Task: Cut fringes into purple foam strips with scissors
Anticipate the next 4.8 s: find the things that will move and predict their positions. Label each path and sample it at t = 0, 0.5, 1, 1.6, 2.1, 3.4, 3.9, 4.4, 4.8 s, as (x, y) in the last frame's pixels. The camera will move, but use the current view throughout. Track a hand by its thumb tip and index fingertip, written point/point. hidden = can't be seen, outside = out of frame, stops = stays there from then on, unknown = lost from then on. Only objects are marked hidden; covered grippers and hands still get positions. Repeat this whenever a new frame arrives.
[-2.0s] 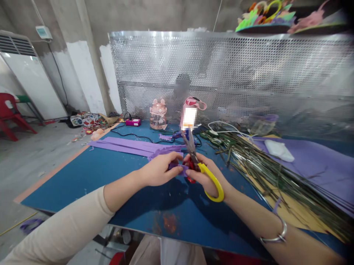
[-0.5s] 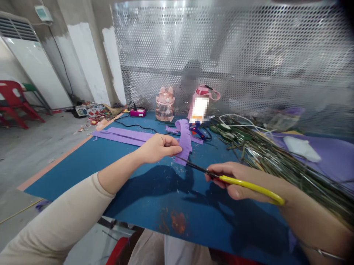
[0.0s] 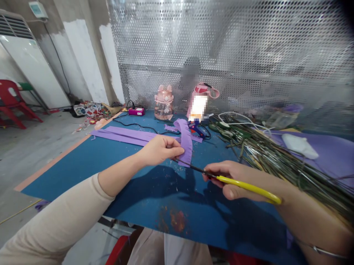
scissors with red and yellow handles: (210, 174) (210, 175) (211, 175) (212, 175) (216, 181) (221, 174) (221, 174) (221, 174) (220, 179)
purple foam strip: (186, 135) (187, 136) (187, 136) (187, 136) (177, 122) (295, 166) (273, 160) stops
left hand: (185, 151)/(180, 155) (186, 152)/(181, 156) (186, 152)/(182, 157) (186, 152)/(181, 157) (174, 133)/(174, 134) (189, 168)/(193, 164) (157, 146)/(159, 146) (159, 149)/(160, 145) (160, 142)/(161, 145)
right hand: (229, 194)/(210, 187) (221, 193)/(211, 187) (222, 193)/(212, 186) (217, 198)/(211, 186) (233, 198)/(210, 180) (306, 161)/(288, 137) unknown

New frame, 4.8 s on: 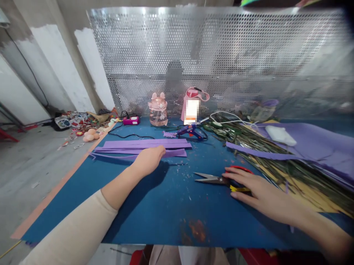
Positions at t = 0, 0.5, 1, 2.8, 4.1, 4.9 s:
scissors with red and yellow handles: (226, 181) (236, 179) (236, 179) (236, 179) (219, 148) (218, 156)
purple foam strip: (130, 156) (143, 174) (193, 197) (189, 216) (159, 187) (168, 204)
left hand: (164, 153)/(164, 155) (176, 176)/(177, 172) (118, 180)/(123, 179) (146, 185)/(148, 167) (184, 149)/(182, 152) (194, 161)/(186, 169)
right hand: (233, 191)/(223, 176) (229, 177)/(220, 177) (271, 212)/(260, 206) (245, 209)/(240, 217) (214, 157)/(208, 149) (218, 166)/(207, 161)

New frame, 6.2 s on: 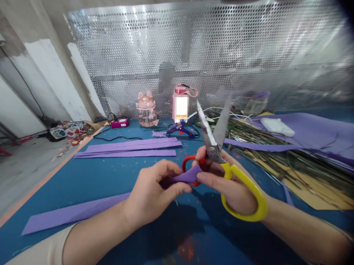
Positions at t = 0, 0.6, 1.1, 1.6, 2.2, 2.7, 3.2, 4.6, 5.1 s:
scissors with red and yellow handles: (217, 156) (236, 142) (204, 162) (195, 168) (196, 170) (197, 170) (196, 169) (195, 169) (195, 163)
purple foam strip: (110, 202) (111, 184) (83, 211) (82, 213) (78, 214) (77, 214) (76, 215) (73, 216) (35, 240)
left hand: (187, 187)/(182, 175) (170, 170)/(180, 161) (167, 153)/(167, 160) (173, 159)/(174, 166) (175, 161)/(176, 172) (174, 161)/(176, 170) (174, 161)/(177, 168) (174, 161)/(176, 169) (177, 150)/(178, 158)
right hand: (198, 171)/(200, 158) (208, 157)/(216, 141) (194, 184)/(195, 166) (186, 202)/(189, 173) (186, 206)/(192, 177) (186, 190)/(194, 176) (187, 180)/(194, 176) (184, 191)/(191, 176) (186, 174)/(196, 168)

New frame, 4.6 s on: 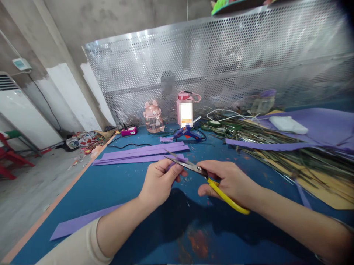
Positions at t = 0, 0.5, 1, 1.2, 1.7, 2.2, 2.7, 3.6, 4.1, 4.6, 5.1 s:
scissors with red and yellow handles: (203, 172) (204, 166) (206, 158) (206, 163) (208, 166) (210, 167) (212, 168) (209, 165) (212, 166) (212, 165) (210, 162)
purple foam strip: (102, 213) (76, 231) (179, 149) (183, 153) (183, 153) (191, 156) (191, 157) (189, 153) (192, 154) (189, 153) (184, 151)
left hand: (183, 164)/(185, 171) (185, 154)/(187, 162) (185, 155)/(184, 166) (186, 157)/(188, 167) (186, 159)/(192, 165) (190, 164)/(195, 173) (192, 163)/(195, 174) (188, 160)/(192, 167) (190, 161)/(194, 171) (190, 160)/(194, 167) (186, 157)/(190, 163)
right hand: (195, 191)/(200, 178) (195, 176)/(205, 170) (201, 184)/(201, 162) (201, 184)/(194, 157) (201, 190)/(200, 166) (206, 195)/(204, 172) (208, 189)/(205, 172) (207, 192)/(201, 164) (209, 188)/(207, 171) (206, 183)/(205, 169) (206, 191)/(202, 163)

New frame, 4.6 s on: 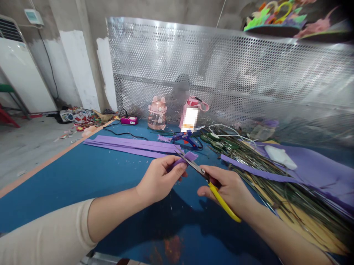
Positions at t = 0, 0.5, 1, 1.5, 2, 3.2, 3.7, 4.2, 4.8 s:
left hand: (187, 164)/(187, 171) (183, 159)/(185, 166) (187, 165)/(188, 173) (186, 164)/(187, 173) (183, 159)/(185, 166) (186, 164)/(188, 170) (182, 159)/(185, 165) (186, 164)/(188, 172) (186, 163)/(189, 170)
right hand: (195, 190)/(196, 177) (193, 198)/(195, 170) (196, 197)/(196, 177) (196, 193)/(198, 178) (197, 196)/(196, 170) (198, 193)/(198, 174) (198, 199)/(195, 170) (200, 199)/(197, 171) (198, 191)/(198, 175)

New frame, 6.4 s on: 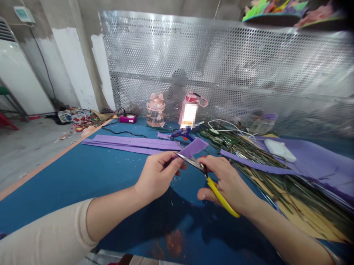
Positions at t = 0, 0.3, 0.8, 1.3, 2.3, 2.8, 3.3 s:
right hand: (198, 199)/(195, 167) (200, 199)/(196, 169) (202, 199)/(197, 167) (201, 194)/(196, 170) (199, 188)/(198, 173) (198, 195)/(192, 169) (199, 193)/(198, 176)

